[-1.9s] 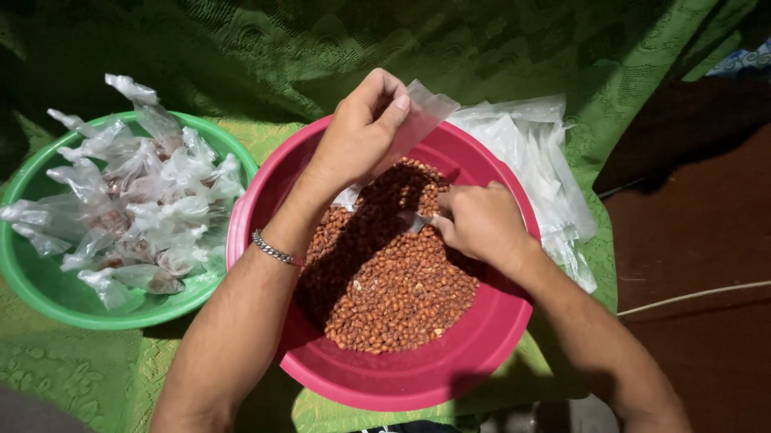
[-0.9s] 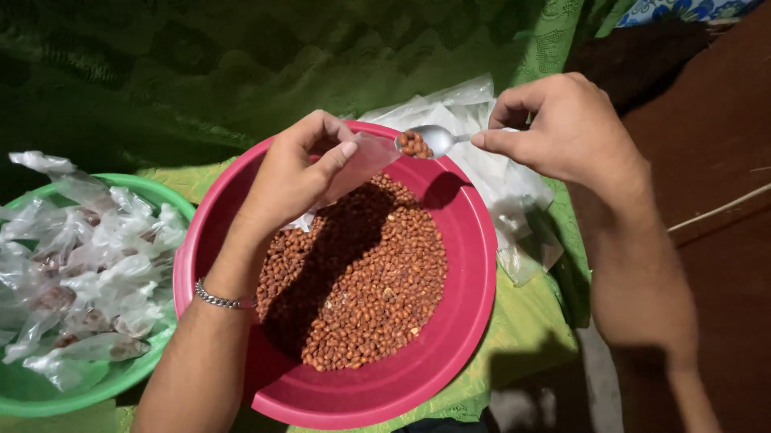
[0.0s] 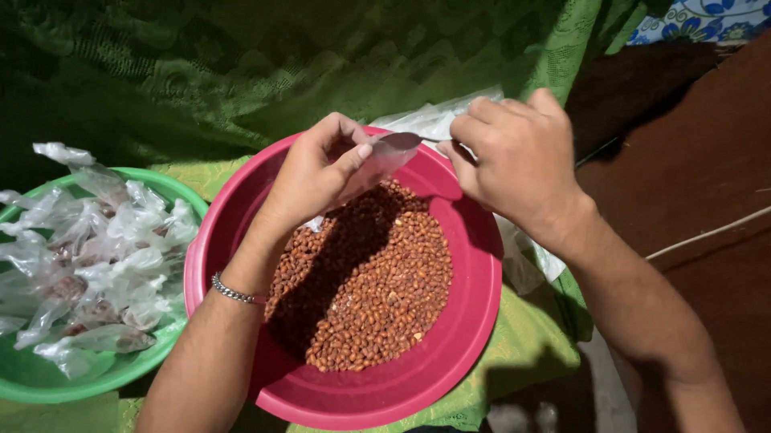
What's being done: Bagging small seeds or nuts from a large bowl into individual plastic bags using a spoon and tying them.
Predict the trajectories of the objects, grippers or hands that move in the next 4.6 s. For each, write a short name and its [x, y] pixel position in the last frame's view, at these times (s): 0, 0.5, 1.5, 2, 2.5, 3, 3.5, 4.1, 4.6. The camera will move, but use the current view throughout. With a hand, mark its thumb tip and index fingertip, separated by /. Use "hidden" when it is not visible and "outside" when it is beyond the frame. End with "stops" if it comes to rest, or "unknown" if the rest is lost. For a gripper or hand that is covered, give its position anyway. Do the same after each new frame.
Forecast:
metal spoon: [419, 140] [416, 203] [370, 243] stops
small clear plastic bag: [367, 172] [345, 164] [349, 164] [354, 162] [384, 126] [369, 143] [349, 162] [359, 177] [354, 185]
left hand: [368, 147]/[365, 149] [348, 128]/[342, 122] [345, 117]/[347, 106] [359, 129]/[384, 148] [361, 138]/[357, 169] [361, 157]/[353, 178] [352, 146]/[350, 169] [363, 175]/[371, 144] [362, 155]/[371, 138]
right hand: [443, 141]/[470, 147] [432, 212]/[445, 207] [365, 168]/[353, 164] [352, 137]/[347, 135] [394, 103]/[399, 123] [375, 145]/[358, 94] [356, 160]/[351, 165] [365, 147]/[355, 153] [367, 147]/[365, 148]

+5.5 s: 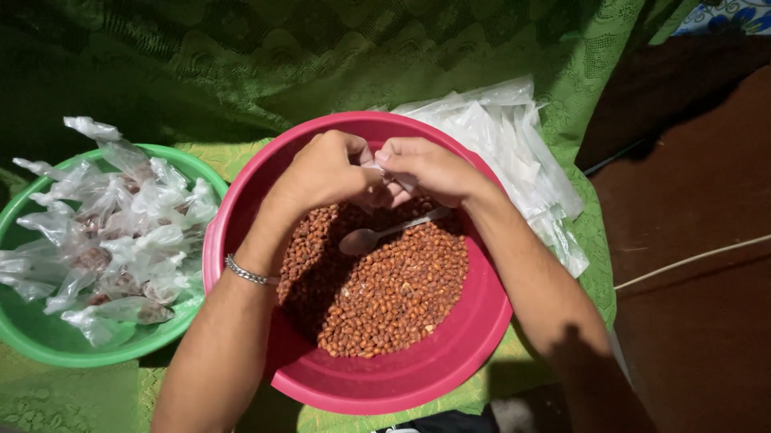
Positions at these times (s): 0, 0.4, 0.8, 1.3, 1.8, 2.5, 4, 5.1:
small clear plastic bag: [378, 177] [374, 145] [373, 139] [370, 130] [372, 151] [388, 149] [360, 144] hidden
left hand: [381, 182]/[371, 186] [376, 146]/[373, 153] [380, 135]/[375, 135] [370, 139]/[373, 137] [384, 143]/[388, 143] [381, 125]/[396, 120] [346, 118]/[348, 118] [32, 203]/outside
right hand: [381, 160]/[383, 166] [383, 141]/[385, 149] [373, 151]/[371, 153] [362, 154]/[372, 153] [373, 141]/[372, 134] [399, 130]/[401, 135] [373, 162]/[367, 149] [376, 148]/[376, 138]

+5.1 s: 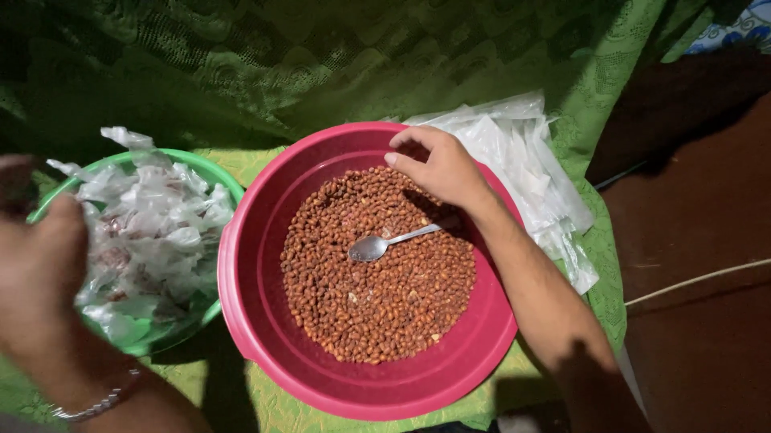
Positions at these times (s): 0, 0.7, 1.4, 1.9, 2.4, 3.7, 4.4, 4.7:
small clear plastic bag: hidden hidden hidden hidden [548, 248] [469, 201] [426, 171] [411, 137]
left hand: [66, 203]/[38, 165] [394, 162]/[402, 138] [400, 158]/[402, 137] [399, 163]/[402, 144] [402, 169]/[405, 152] [454, 174]/[464, 167] [417, 130]/[407, 121] [327, 75]/[356, 111]
right hand: [389, 158]/[390, 149] [420, 136]/[420, 143] [604, 179]/[604, 175] [582, 264]/[597, 265] [529, 294]/[545, 281] [466, 304]/[460, 295] [424, 214]/[427, 205] [404, 132]/[400, 118]

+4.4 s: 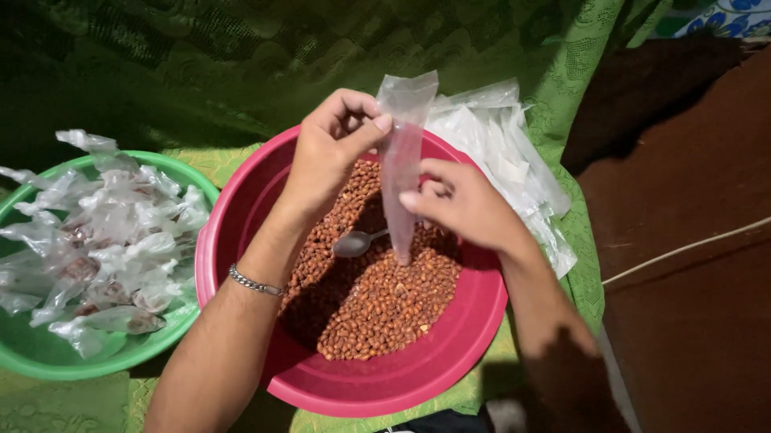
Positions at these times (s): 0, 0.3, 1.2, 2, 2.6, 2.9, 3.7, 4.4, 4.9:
metal spoon: [376, 236] [376, 236] [376, 236] [376, 236] [374, 236] [371, 233] [400, 221] [407, 261] [437, 238]
small clear plastic bag: [402, 162] [386, 128] [344, 167] [353, 161] [351, 160] [346, 157] [346, 152] [366, 188] [369, 195]
left hand: [391, 120]/[381, 112] [295, 66]/[328, 103] [357, 130]/[362, 120] [362, 144]/[365, 133] [358, 124]/[350, 128] [348, 120]/[348, 116] [346, 108]/[344, 109] [382, 163]/[379, 155] [388, 176]/[387, 167]
right hand: [403, 205]/[406, 197] [379, 124]/[373, 109] [397, 135]/[401, 130] [395, 152]/[398, 146] [397, 228]/[388, 234] [386, 226]/[392, 233] [419, 212]/[425, 217] [415, 259]/[424, 253] [453, 233]/[462, 235]

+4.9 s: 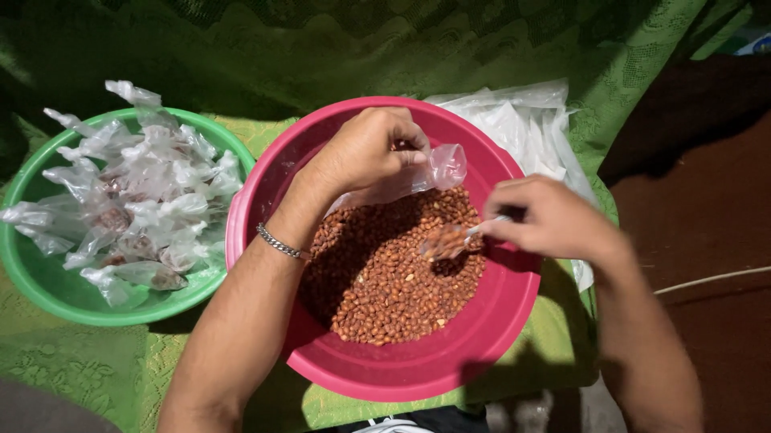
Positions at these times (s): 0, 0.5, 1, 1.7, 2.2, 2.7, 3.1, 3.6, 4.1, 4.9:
metal spoon: [470, 232] [515, 189] [496, 174] [506, 161] [488, 133] [497, 172] [414, 246] stops
small clear plastic bag: [404, 180] [410, 189] [413, 188] [412, 178] [400, 173] [395, 133] [393, 128] [389, 122] [400, 129] [403, 128]
left hand: [425, 164]/[425, 154] [431, 173]/[430, 166] [437, 174]/[433, 165] [435, 165]/[430, 157] [424, 141]/[424, 142] [398, 84]/[400, 89] [394, 80]/[397, 88] [392, 76]/[389, 83] [404, 96]/[400, 100] [410, 83]/[417, 81]
right hand: [486, 230]/[495, 233] [536, 185]/[550, 198] [507, 170]/[523, 175] [522, 158]/[536, 161] [524, 132]/[525, 136] [512, 178]/[517, 176] [435, 233]/[437, 237] [450, 110]/[428, 81] [452, 85]/[451, 84] [411, 112]/[410, 127]

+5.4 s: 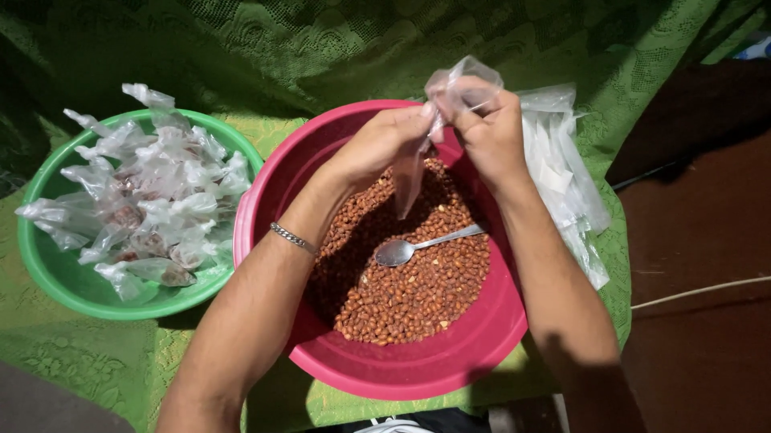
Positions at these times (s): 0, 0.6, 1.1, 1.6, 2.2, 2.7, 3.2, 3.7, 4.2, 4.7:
small clear plastic bag: [428, 135] [452, 109] [460, 101] [409, 136] [419, 123] [416, 142] [418, 122] [420, 163] [423, 173] [397, 181]
left hand: [434, 112]/[439, 144] [441, 124]/[447, 143] [436, 116]/[422, 145] [418, 131]/[409, 154] [411, 117]/[409, 142] [418, 145]/[421, 142] [434, 104]/[444, 93] [438, 154]/[445, 141] [426, 171]/[424, 165] [405, 157]/[391, 163]
right hand: [437, 95]/[433, 96] [495, 66]/[489, 69] [508, 62]/[505, 59] [418, 152]/[398, 102] [439, 112]/[432, 118] [432, 111]/[424, 111] [432, 125]/[427, 125] [450, 131]/[450, 151] [427, 131]/[430, 147] [407, 145]/[410, 159]

